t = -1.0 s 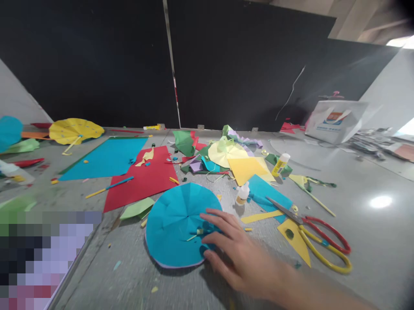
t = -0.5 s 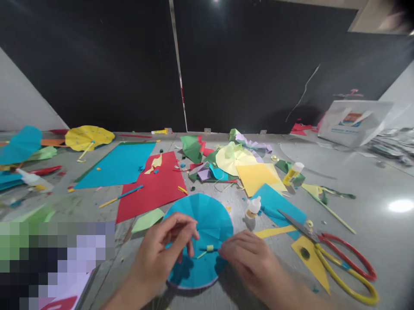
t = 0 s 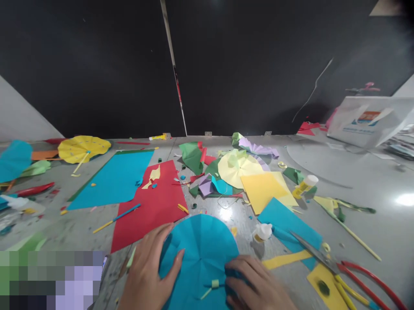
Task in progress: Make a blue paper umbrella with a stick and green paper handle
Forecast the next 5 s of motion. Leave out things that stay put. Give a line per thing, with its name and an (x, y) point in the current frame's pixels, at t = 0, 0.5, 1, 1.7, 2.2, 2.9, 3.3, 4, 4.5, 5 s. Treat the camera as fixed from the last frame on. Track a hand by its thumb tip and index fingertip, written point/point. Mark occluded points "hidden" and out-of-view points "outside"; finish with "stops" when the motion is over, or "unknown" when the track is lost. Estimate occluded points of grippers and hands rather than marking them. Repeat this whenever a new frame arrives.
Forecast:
blue pleated paper circle: (199, 263) (206, 284) (210, 301) (201, 288) (199, 298) outside outside (192, 268) (195, 267) (195, 267)
blue paper stick with yellow tip: (227, 282) (229, 273) (225, 289) (228, 285) (229, 290) outside (228, 290) (240, 293) outside outside
small green paper roll: (218, 281) (220, 272) (215, 286) (218, 281) (218, 286) outside (219, 290) (221, 282) outside (213, 291)
left hand: (179, 248)/(174, 226) (182, 245)/(174, 229) (172, 241)/(178, 242) (181, 283)/(188, 257) (169, 271)/(187, 269) outside/(194, 303) outside/(192, 298) (169, 258)/(176, 249) outside/(208, 305) outside

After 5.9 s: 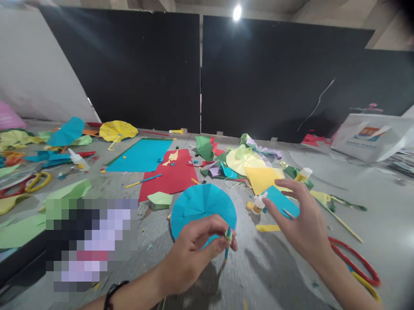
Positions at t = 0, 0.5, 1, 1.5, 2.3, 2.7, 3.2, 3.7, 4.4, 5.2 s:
blue paper stick with yellow tip: (227, 249) (225, 229) (216, 232) (216, 237) (199, 237) (192, 238) (193, 273) stops
small green paper roll: (228, 235) (220, 230) (222, 230) (225, 236) (222, 222) (224, 232) hidden hidden (221, 230) (221, 231)
glue bottle with yellow label: (259, 204) (259, 206) (262, 207) (275, 223) (260, 214) (261, 215) (259, 214) (258, 215) (259, 216) (248, 220)
left hand: (231, 237)/(234, 243) (221, 232)/(222, 236) (219, 235)/(229, 232) (222, 241)/(228, 234) (222, 226)/(226, 223) (222, 226)/(225, 231) (227, 252)/(222, 245) (220, 251)/(216, 253) (223, 234)/(224, 231) (230, 235)/(223, 229)
right hand: (261, 203)/(271, 191) (253, 213)/(251, 197) (270, 219)/(264, 199) (282, 212)/(268, 217) (263, 203)/(254, 213) (263, 202)/(254, 214) (260, 202)/(254, 215) (260, 204)/(253, 217) (261, 203)/(254, 214) (260, 213)/(244, 214)

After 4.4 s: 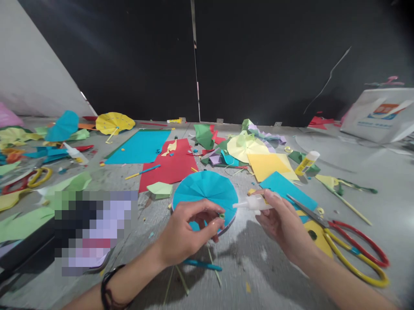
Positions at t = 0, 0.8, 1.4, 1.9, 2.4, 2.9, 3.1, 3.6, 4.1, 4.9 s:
small green paper roll: (221, 218) (220, 219) (232, 231) (240, 242) (235, 244) (235, 242) (235, 242) (235, 244) (235, 244) (221, 226)
glue bottle with yellow label: (261, 202) (249, 207) (267, 208) (277, 215) (281, 223) (279, 231) (280, 231) (280, 231) (282, 233) (265, 206)
left hand: (223, 222)/(224, 219) (229, 223)/(222, 217) (236, 235)/(235, 233) (245, 244)/(239, 243) (242, 250)/(234, 243) (241, 249)/(235, 242) (242, 249)/(235, 243) (242, 251)/(235, 244) (243, 254)/(238, 246) (228, 229)/(223, 227)
right hand: (262, 189)/(256, 200) (261, 200)/(244, 201) (271, 199)/(258, 208) (269, 209)/(264, 215) (275, 223)/(267, 215) (274, 232)/(268, 221) (274, 233)/(266, 221) (274, 235)/(267, 222) (282, 234)/(268, 223) (262, 202)/(255, 209)

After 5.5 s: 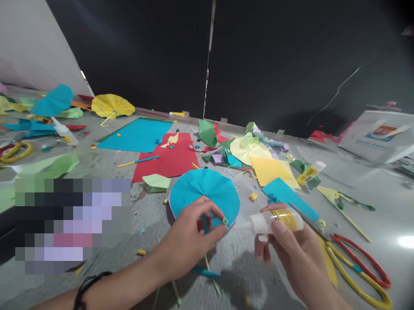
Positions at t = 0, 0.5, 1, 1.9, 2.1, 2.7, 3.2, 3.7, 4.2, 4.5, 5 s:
small green paper roll: (225, 221) (224, 232) (224, 244) stops
glue bottle with yellow label: (276, 221) (276, 220) (266, 222) (275, 227) (278, 223) (274, 227) (269, 227) (275, 220) (281, 217) (280, 217) (273, 227)
left hand: (228, 226)/(226, 227) (230, 244)/(233, 237) (227, 235)/(227, 242) (235, 244)/(221, 264) (236, 236)/(226, 251) (228, 240)/(225, 259) (220, 243)/(218, 257) (230, 223)/(231, 241) (234, 230)/(235, 233) (234, 234)/(226, 243) (228, 237)/(235, 248)
right hand: (271, 216)/(262, 216) (269, 215)/(260, 217) (256, 216)/(253, 222) (271, 223)/(262, 223) (276, 219)/(265, 221) (263, 224)/(260, 222) (263, 222)/(254, 225) (271, 214)/(261, 220) (278, 210)/(266, 219) (278, 209)/(267, 223) (264, 221)/(258, 222)

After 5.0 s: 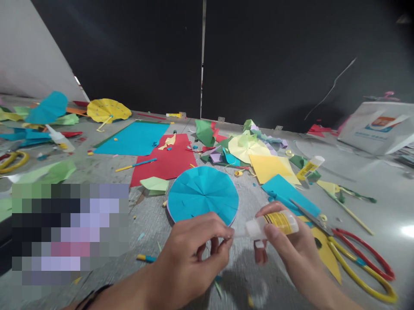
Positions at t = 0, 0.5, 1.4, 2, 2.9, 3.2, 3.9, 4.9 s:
glue bottle with yellow label: (272, 226) (273, 226) (272, 222) (266, 236) (267, 266) (268, 245) (265, 238) (271, 231)
left hand: (227, 238)/(234, 249) (226, 250)/(233, 260) (223, 251)/(227, 252) (242, 261)/(238, 281) (226, 219)/(192, 268) (225, 226)/(199, 293) (230, 257)/outside (229, 253)/(236, 247)
right hand: (262, 220)/(258, 221) (270, 219)/(258, 226) (267, 213)/(257, 224) (258, 234)/(254, 235) (250, 273)/(254, 249) (260, 259)/(259, 236) (267, 238)/(250, 235) (274, 224)/(258, 232)

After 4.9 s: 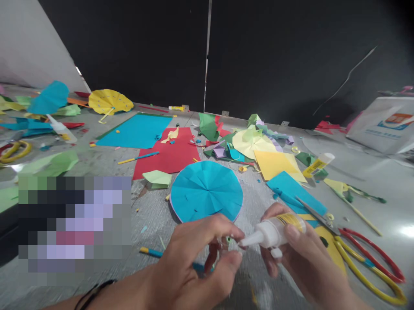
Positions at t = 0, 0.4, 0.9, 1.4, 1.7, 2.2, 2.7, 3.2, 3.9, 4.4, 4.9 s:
glue bottle with yellow label: (281, 230) (277, 230) (277, 223) (279, 225) (278, 228) (276, 229) (279, 227) (278, 223) (274, 234) (273, 242) (280, 232)
left hand: (235, 252)/(242, 245) (230, 246)/(227, 264) (222, 252)/(231, 276) (228, 244)/(235, 254) (226, 244)/(230, 259) (222, 245)/(224, 264) (221, 242)/(223, 260) (248, 261)/(239, 258) (247, 257)/(234, 273) unknown
right hand: (284, 224)/(266, 230) (275, 225)/(262, 226) (275, 216)/(263, 224) (278, 220)/(265, 224) (275, 226)/(264, 230) (267, 225)/(264, 233) (276, 220)/(265, 227) (280, 216)/(266, 227) (265, 228)/(262, 234) (263, 239)/(262, 240) (276, 226)/(267, 235)

